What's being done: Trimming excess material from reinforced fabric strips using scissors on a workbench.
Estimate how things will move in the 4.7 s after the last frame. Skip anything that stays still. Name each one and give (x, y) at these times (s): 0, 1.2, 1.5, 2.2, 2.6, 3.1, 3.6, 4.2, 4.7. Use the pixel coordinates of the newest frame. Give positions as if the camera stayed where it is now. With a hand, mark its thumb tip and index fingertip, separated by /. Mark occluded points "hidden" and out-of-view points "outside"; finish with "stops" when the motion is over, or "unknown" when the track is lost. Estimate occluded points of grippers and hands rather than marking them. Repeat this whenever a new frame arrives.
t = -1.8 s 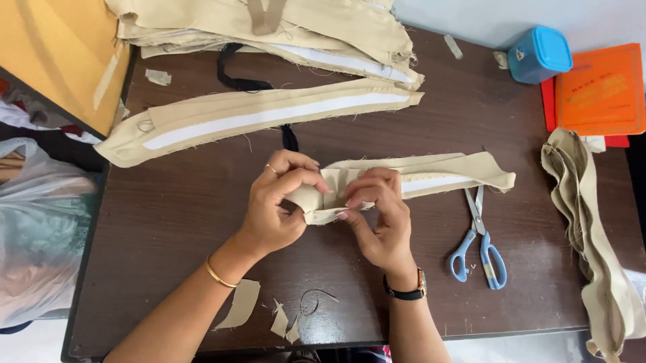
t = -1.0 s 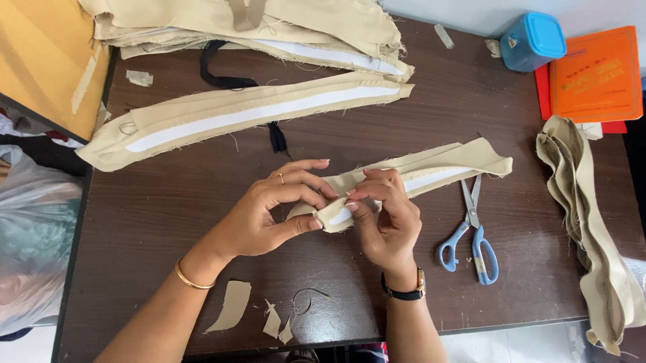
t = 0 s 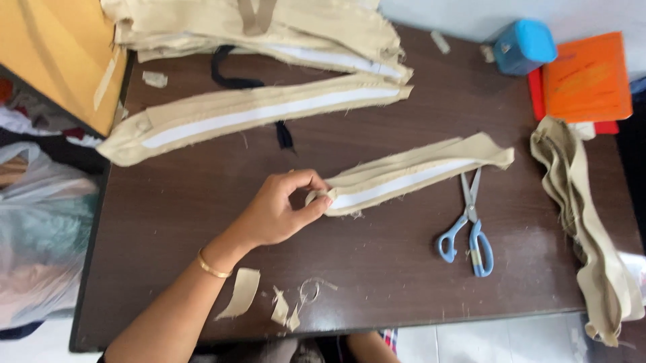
beige fabric strip with white interfacing: (412, 176) (410, 177) (414, 173) (454, 158) (438, 149) (438, 148) (441, 153) (450, 151) (433, 149)
left hand: (327, 198)/(325, 200) (330, 195)/(328, 196) (333, 194)/(329, 196) (365, 190)/(363, 186) (364, 190)/(362, 188) (358, 186)/(362, 193) (355, 201)/(351, 201) (346, 178)/(342, 199) (360, 174)/(363, 182)

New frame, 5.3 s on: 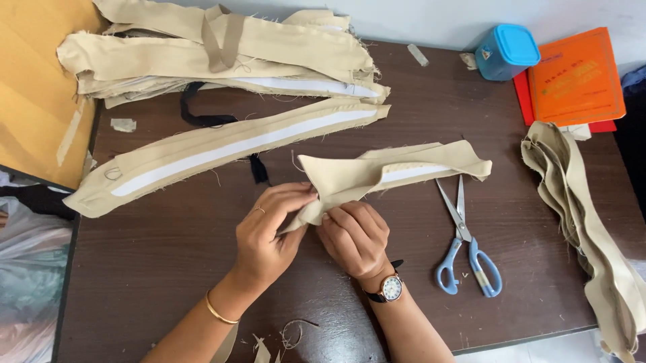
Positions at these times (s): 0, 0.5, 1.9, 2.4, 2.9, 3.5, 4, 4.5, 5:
beige fabric strip with white interfacing: (382, 171) (377, 177) (375, 192) (368, 182) (366, 188) (364, 193) (359, 188) (386, 177) (385, 176)
left hand: (313, 206)/(316, 197) (311, 210)/(308, 219) (311, 228)/(313, 230) (320, 239)/(322, 234) (319, 232)/(322, 232) (304, 224)/(309, 225) (306, 227)/(312, 226) (326, 229)/(326, 210) (296, 192)/(300, 190)
right hand: (323, 216)/(324, 226) (314, 232)/(323, 229) (329, 226)/(340, 227) (340, 218)/(346, 223) (336, 219)/(345, 224) (319, 221)/(333, 229) (334, 225)/(339, 232) (349, 233)/(344, 224) (421, 175)/(429, 154)

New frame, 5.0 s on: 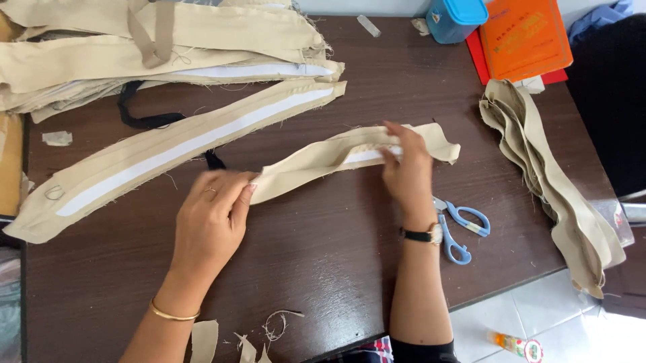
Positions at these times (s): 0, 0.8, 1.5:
beige fabric strip with white interfacing: (343, 153) (320, 170) (300, 177)
left hand: (252, 183)/(256, 180) (214, 181)/(217, 180) (170, 183)/(196, 182)
right hand: (382, 148)/(386, 125) (361, 172)/(372, 132) (348, 164)/(357, 160)

